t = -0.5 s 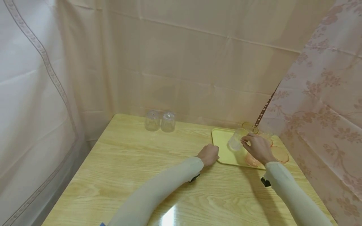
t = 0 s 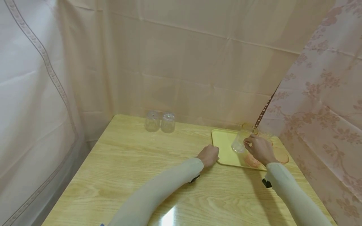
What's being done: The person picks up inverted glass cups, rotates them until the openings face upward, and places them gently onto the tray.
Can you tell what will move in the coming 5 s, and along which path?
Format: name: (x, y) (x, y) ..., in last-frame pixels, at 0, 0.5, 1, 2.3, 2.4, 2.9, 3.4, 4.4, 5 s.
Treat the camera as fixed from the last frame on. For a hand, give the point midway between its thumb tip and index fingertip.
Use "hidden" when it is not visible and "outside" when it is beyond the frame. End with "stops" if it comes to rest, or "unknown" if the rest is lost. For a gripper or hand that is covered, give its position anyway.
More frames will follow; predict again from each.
left hand: (217, 158) (218, 158) (218, 158) (216, 157) (216, 157) (213, 157) (204, 146) (172, 126) (158, 118)
right hand: (245, 144) (245, 145) (244, 145) (222, 162) stops

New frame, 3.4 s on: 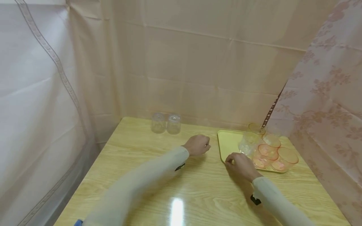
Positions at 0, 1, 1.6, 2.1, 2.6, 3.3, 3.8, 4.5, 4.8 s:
left hand: (209, 146) (177, 127) (163, 120) (161, 117) (162, 117) (162, 118) (161, 120) (160, 123) (161, 124)

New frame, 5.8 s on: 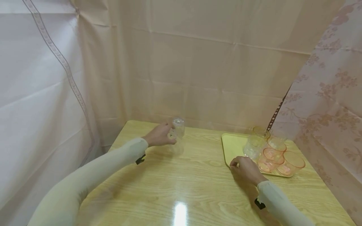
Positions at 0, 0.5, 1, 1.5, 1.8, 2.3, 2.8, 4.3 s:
clear glass cup: (175, 137) (181, 139) (185, 141) (191, 144) (195, 145) (200, 148) (204, 148) (220, 140)
left hand: (177, 135) (182, 138) (187, 141) (193, 144) (196, 144) (199, 147) (201, 147) (204, 156)
right hand: (231, 167) (231, 167) (231, 167) (230, 166) (225, 163) (215, 156) (216, 152) (227, 142)

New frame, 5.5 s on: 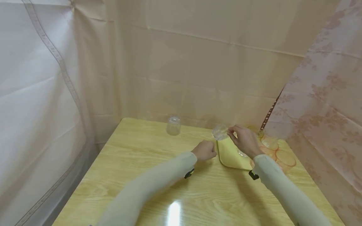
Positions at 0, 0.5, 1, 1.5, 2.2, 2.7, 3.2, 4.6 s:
clear glass cup: (223, 131) (227, 130) (231, 128) (232, 131) (233, 133) stops
left hand: (214, 155) (219, 161) stops
right hand: (228, 133) (233, 130) (236, 129) (237, 131) (237, 134) (238, 135) (238, 135) (228, 152)

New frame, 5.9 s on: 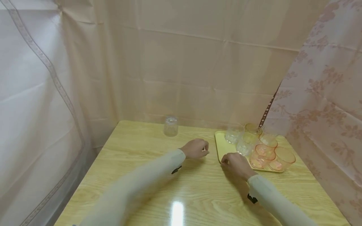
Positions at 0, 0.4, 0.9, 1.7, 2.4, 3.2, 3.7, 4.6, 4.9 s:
left hand: (208, 152) (199, 147) (188, 132) (177, 123) (174, 119) (176, 121) (177, 123) (174, 125) (177, 128)

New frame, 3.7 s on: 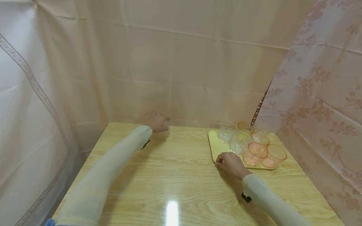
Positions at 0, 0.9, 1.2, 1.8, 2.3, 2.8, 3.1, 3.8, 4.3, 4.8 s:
clear glass cup: (165, 127) (164, 131) (167, 134) (168, 138) (174, 142) (177, 146) (179, 149) (184, 153) (186, 154) (185, 156)
left hand: (170, 124) (167, 126) (170, 129) (172, 132) (177, 135) (181, 140) (183, 142) (187, 146) stops

